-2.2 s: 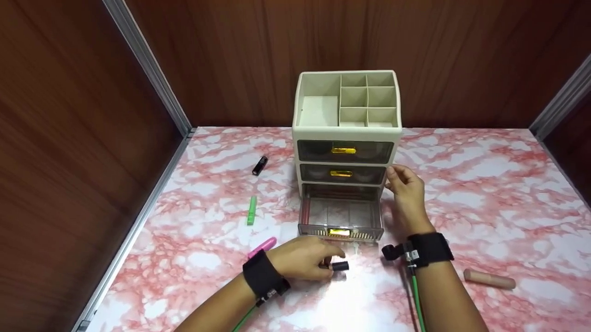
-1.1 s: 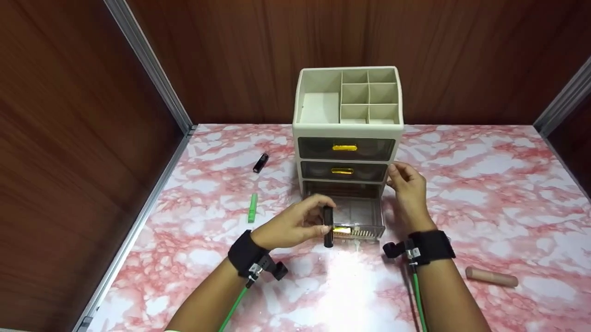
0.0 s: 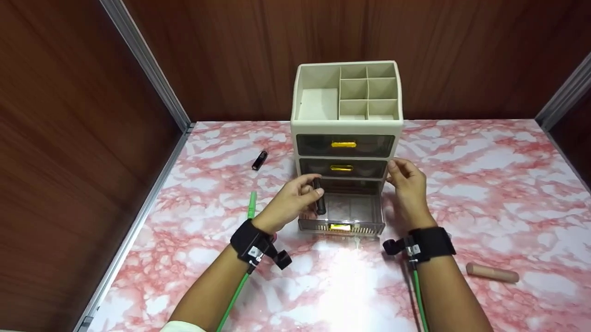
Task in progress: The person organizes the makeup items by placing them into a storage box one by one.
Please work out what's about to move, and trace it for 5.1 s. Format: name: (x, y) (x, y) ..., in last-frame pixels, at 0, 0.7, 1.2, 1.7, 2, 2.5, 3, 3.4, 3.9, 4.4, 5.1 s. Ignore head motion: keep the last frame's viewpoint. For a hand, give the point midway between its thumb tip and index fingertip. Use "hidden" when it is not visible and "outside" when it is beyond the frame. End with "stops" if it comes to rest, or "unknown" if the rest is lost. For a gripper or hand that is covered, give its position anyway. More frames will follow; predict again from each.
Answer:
black lipstick with copper band: (319, 196) (324, 199) (323, 200) hidden hidden hidden (313, 209) stops
green lip balm tube: (252, 205) (252, 205) (252, 205) (252, 205) (252, 205) (252, 205) (252, 205) (252, 205) (252, 206) (254, 206) (277, 200)
left hand: (328, 180) (335, 186) (330, 198) (323, 204) (324, 206) (328, 202) (294, 186) (267, 175) (262, 191) (266, 191) (291, 186)

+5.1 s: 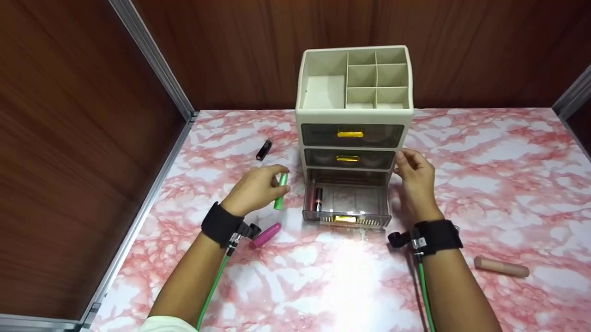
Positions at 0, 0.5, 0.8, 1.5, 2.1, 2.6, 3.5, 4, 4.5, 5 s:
green lip balm tube: (281, 191) (316, 188) (328, 190) (334, 195) (336, 195) (332, 197) (326, 200) stops
left hand: (295, 177) (331, 174) (343, 177) (347, 185) (344, 195) (335, 195) (322, 187) (302, 196) (289, 217) (282, 227)

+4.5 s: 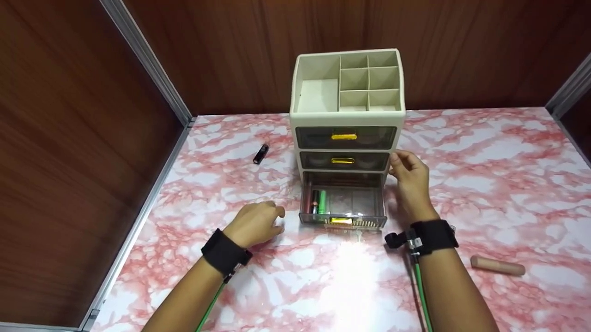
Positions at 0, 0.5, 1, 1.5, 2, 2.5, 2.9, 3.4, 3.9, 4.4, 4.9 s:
pink lip balm tube: (269, 233) (271, 231) (271, 231) (287, 205) (315, 196) (330, 195) (336, 198) (337, 196) (335, 197) (331, 208) (332, 209)
left hand: (286, 219) (279, 230) (276, 228) (301, 202) (330, 184) (343, 184) (349, 189) (345, 198) (343, 200) (337, 201) (337, 201)

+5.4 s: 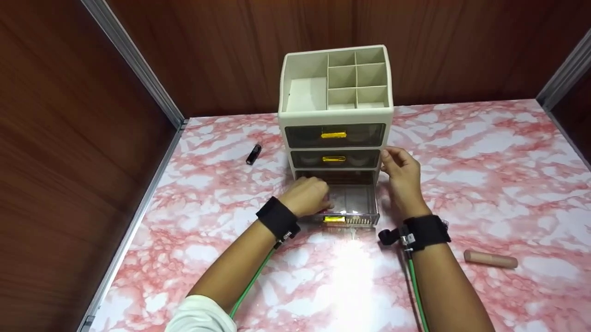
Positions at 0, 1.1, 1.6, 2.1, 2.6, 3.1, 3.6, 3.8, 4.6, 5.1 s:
glossy black lipstick: (253, 154) (253, 154) (253, 154) (253, 154) (255, 150) (256, 150) (253, 150) (252, 151) (264, 169) (273, 183)
left hand: (330, 201) (305, 185) (285, 178) (260, 165) (259, 150) (258, 149) (258, 150) (256, 153) (266, 173) (279, 178)

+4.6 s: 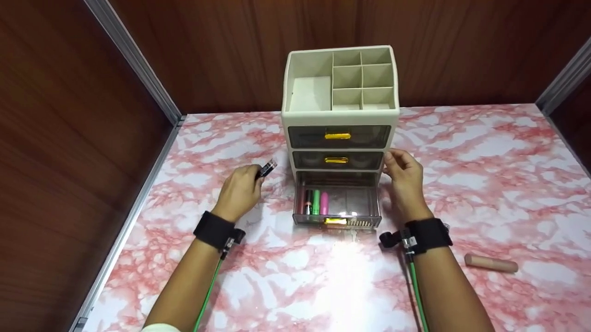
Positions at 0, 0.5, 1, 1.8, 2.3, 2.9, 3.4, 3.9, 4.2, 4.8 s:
glossy black lipstick: (266, 170) (275, 184) (297, 186) (329, 187) (340, 195) (342, 197) (339, 198) (336, 198) stops
left hand: (266, 172) (280, 179) (303, 180) (341, 182) (351, 192) (353, 196) (349, 196) (346, 197) (344, 197) (342, 201)

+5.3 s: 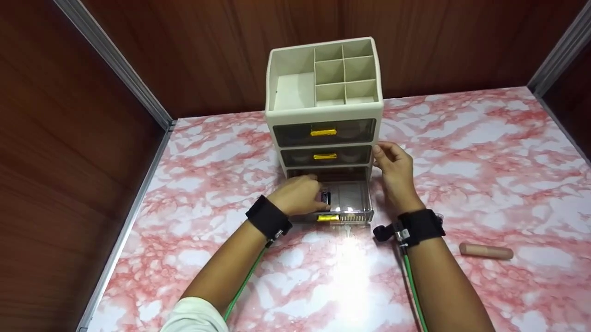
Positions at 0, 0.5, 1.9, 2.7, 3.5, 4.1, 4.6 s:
left hand: (327, 204) (334, 196) (274, 140) (282, 151) (286, 148) stops
right hand: (377, 143) (377, 143) (377, 143) (378, 143) (407, 173) (440, 217) (430, 217)

